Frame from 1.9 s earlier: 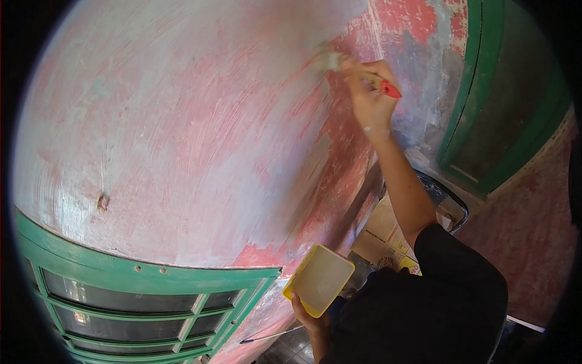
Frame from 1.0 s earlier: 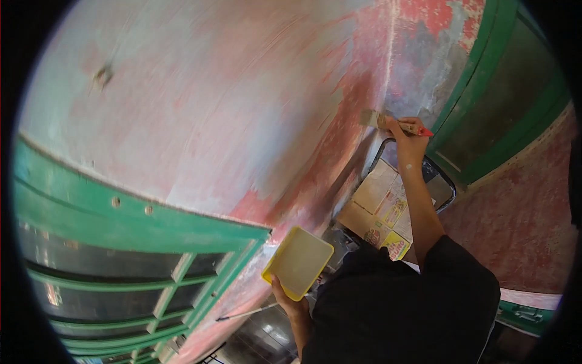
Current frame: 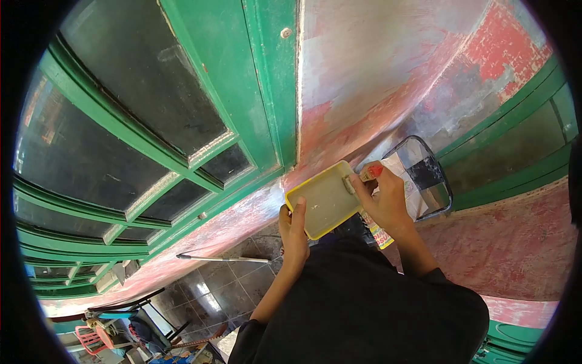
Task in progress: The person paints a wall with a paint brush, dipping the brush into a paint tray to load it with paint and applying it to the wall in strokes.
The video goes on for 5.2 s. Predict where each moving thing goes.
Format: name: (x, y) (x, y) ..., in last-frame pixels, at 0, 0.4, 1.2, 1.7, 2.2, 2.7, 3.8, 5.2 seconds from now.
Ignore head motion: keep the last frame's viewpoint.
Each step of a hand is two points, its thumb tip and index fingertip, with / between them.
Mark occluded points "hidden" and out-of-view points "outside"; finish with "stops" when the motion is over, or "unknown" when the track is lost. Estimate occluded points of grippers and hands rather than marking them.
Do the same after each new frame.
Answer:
wooden paint brush with red tip: (363, 177) (377, 169) (394, 167) (369, 178) (377, 179) (383, 176) (413, 177) (366, 134)
yellow-rimmed plastic paint tray: (325, 200) (327, 201) (334, 200) (335, 203) (337, 206) (335, 205) (343, 202) (321, 200)
left hand: (298, 200)/(303, 201) (297, 200)/(302, 202) (305, 199)/(310, 201) (310, 202)/(312, 203) (312, 204)/(314, 204) (308, 203)/(311, 203) (316, 199)/(320, 200) (293, 212)/(297, 201)
right hand: (355, 179)/(363, 178) (369, 168)/(376, 165) (387, 165)/(393, 163) (362, 181)/(368, 178) (368, 179)/(377, 180) (375, 174)/(382, 174) (409, 172)/(416, 173) (377, 135)/(378, 126)

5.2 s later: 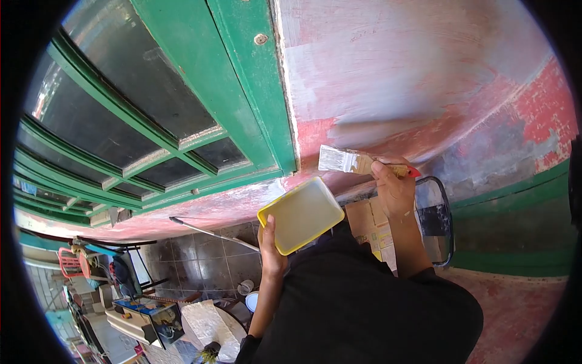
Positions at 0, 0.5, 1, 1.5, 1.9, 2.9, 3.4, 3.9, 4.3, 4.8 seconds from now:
wooden paint brush with red tip: (366, 165) (346, 165) (343, 169) (343, 163) (341, 154) (356, 156) (354, 147) (356, 143) (342, 150) (347, 148)
yellow-rimmed plastic paint tray: (301, 216) (297, 221) (293, 230) (295, 231) (296, 229) stops
left hand: (268, 219)/(279, 208) (264, 228)/(275, 216) (261, 238)/(271, 224) (262, 239)/(273, 224) (263, 238)/(274, 221) (265, 232)/(278, 218) stops
right hand: (378, 169)/(382, 159) (349, 174)/(356, 164) (346, 177)/(350, 169) (346, 171)/(353, 162) (346, 162)/(353, 154) (359, 165)/(370, 157) (355, 158)/(366, 150) (356, 155)/(366, 149) (344, 159)/(354, 152) (350, 158)/(362, 150)

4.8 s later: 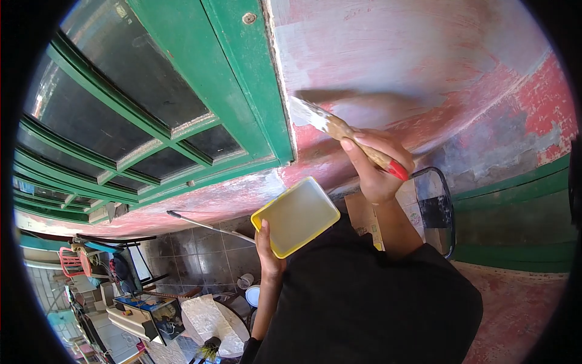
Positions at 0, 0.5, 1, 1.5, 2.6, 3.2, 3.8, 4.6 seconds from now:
wooden paint brush with red tip: (344, 132) (353, 158) (331, 156) (337, 168) (335, 152) (363, 138) (373, 132) (398, 143)
left hand: (261, 224)/(274, 209) (256, 227)/(269, 212) (255, 235)/(266, 218) unknown
right hand: (347, 143)/(359, 133) (356, 167)/(367, 160) (333, 163)/(341, 157) (339, 175)/(349, 170) (335, 161)/(344, 157) (359, 148)/(370, 146) (367, 140)/(377, 139) (391, 153)/(401, 152)

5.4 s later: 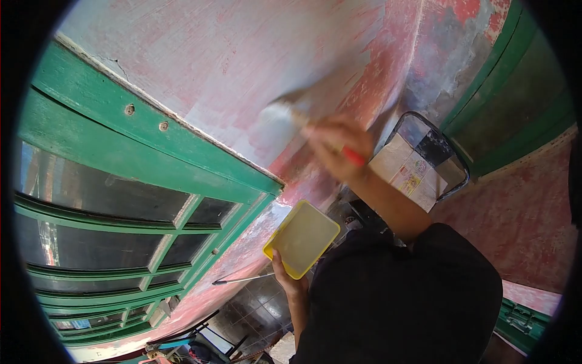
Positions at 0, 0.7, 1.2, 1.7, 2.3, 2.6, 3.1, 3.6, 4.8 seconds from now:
wooden paint brush with red tip: (311, 127) (323, 138) (290, 188) (286, 184) (282, 168) (290, 167) (345, 141) (346, 174) (302, 174)
yellow-rimmed plastic paint tray: (302, 239) (298, 244) (299, 243) (303, 243) (306, 240) (306, 241) (299, 244) (297, 241) (293, 254)
left hand: (272, 252)/(282, 236) (268, 257)/(279, 242) (270, 256)/(281, 240) (274, 256)/(285, 240) (276, 254)/(286, 238) (276, 255)/(286, 238) (272, 259)/(280, 242) (269, 257)/(279, 240) (267, 270)/(275, 254)
right hand: (313, 134)/(312, 129) (324, 144)/(325, 138) (295, 197)/(291, 195) (295, 188)/(291, 187) (289, 178)/(285, 174) (295, 174)/(292, 172) (353, 140)/(357, 135) (363, 174)/(355, 176) (306, 180)/(313, 173)

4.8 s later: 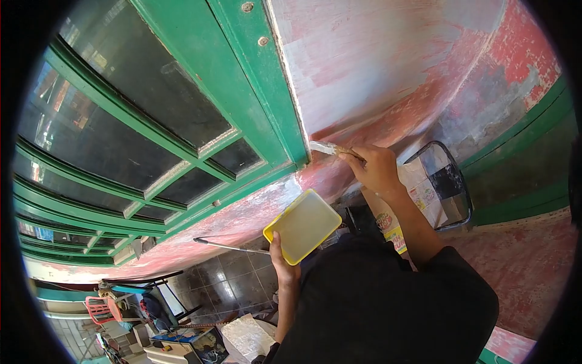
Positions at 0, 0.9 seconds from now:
wooden paint brush with red tip: (342, 152) (384, 138)
right hand: (345, 158)/(352, 155) (385, 143)/(391, 145)

